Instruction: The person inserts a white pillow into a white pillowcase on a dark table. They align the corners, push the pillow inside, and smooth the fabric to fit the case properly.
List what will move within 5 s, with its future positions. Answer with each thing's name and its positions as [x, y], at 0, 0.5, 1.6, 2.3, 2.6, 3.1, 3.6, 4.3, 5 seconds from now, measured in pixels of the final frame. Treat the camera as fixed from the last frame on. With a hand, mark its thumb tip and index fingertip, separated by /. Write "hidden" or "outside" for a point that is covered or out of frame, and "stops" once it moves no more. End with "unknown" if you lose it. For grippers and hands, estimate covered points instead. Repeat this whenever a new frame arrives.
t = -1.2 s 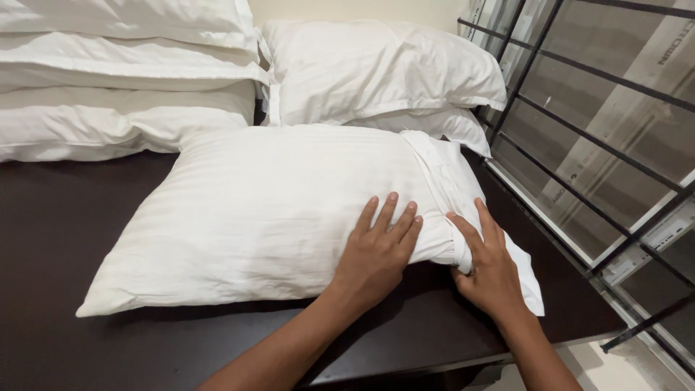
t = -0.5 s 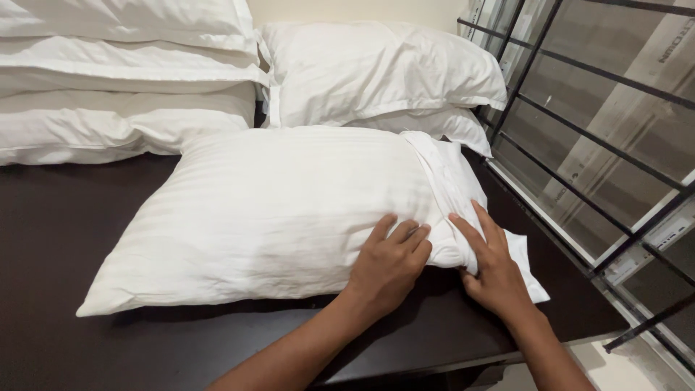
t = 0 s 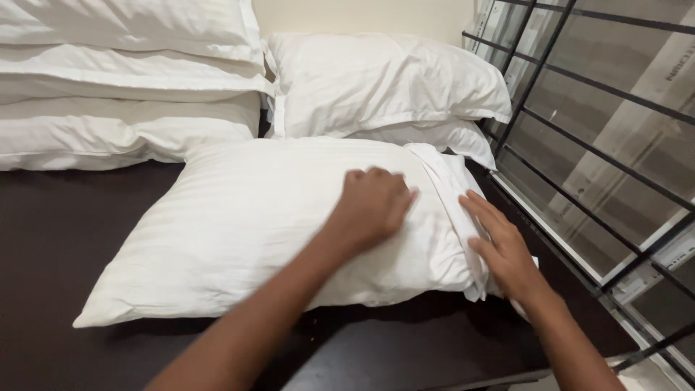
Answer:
bunched white pillowcase: [469, 220] [472, 220] [441, 206] [438, 210] [442, 208] [444, 219] [446, 218] [455, 218] [467, 206]
left hand: [414, 200]/[403, 202] [378, 144]/[359, 147] [374, 143]/[351, 154] [373, 142]/[349, 150] [373, 143]/[350, 152] [393, 152]/[389, 151] [395, 144]/[384, 150] [393, 143]/[382, 144] [406, 152]/[397, 156]
right hand: [469, 246]/[462, 198] [409, 152]/[412, 143] [397, 162]/[401, 159] [408, 162]/[416, 165] [406, 163]/[417, 165] [410, 165]/[425, 166] [407, 165]/[420, 165] [418, 155]/[419, 160] [440, 221]/[439, 188]

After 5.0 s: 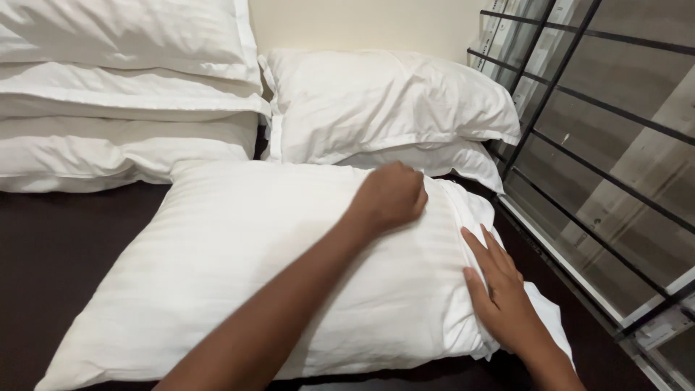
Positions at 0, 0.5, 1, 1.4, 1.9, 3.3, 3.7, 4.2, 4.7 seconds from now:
white striped pillow: [288, 266] [288, 254] [289, 255] [293, 257] [290, 257] [290, 259] [284, 255] [287, 244] [288, 247]
left hand: [421, 191]/[411, 195] [455, 333]/[446, 268] [433, 311]/[445, 272] [431, 314]/[447, 274] [436, 314]/[445, 291] [412, 179]/[393, 176] [399, 167]/[383, 172] [393, 160]/[371, 171] [391, 161]/[369, 170]
right hand: [463, 275]/[460, 234] [464, 306]/[462, 260] [463, 337]/[465, 269] [475, 335]/[486, 268] [476, 322]/[490, 267] [433, 177]/[425, 178] [408, 187]/[406, 183] [418, 186]/[416, 184] [423, 193]/[419, 190]

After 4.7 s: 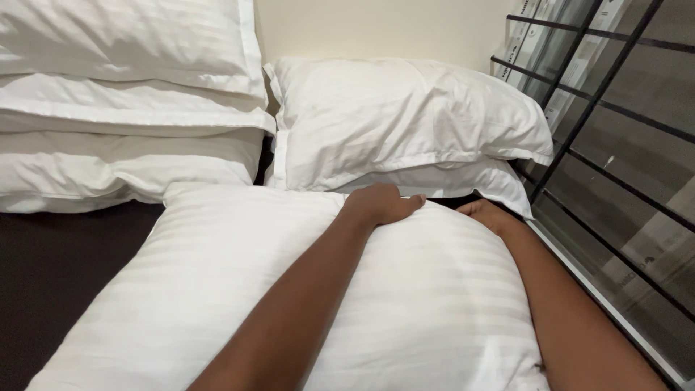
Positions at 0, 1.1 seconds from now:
white striped pillow: [302, 295] [176, 314]
left hand: [423, 199]/[396, 205] [299, 187]/[276, 193]

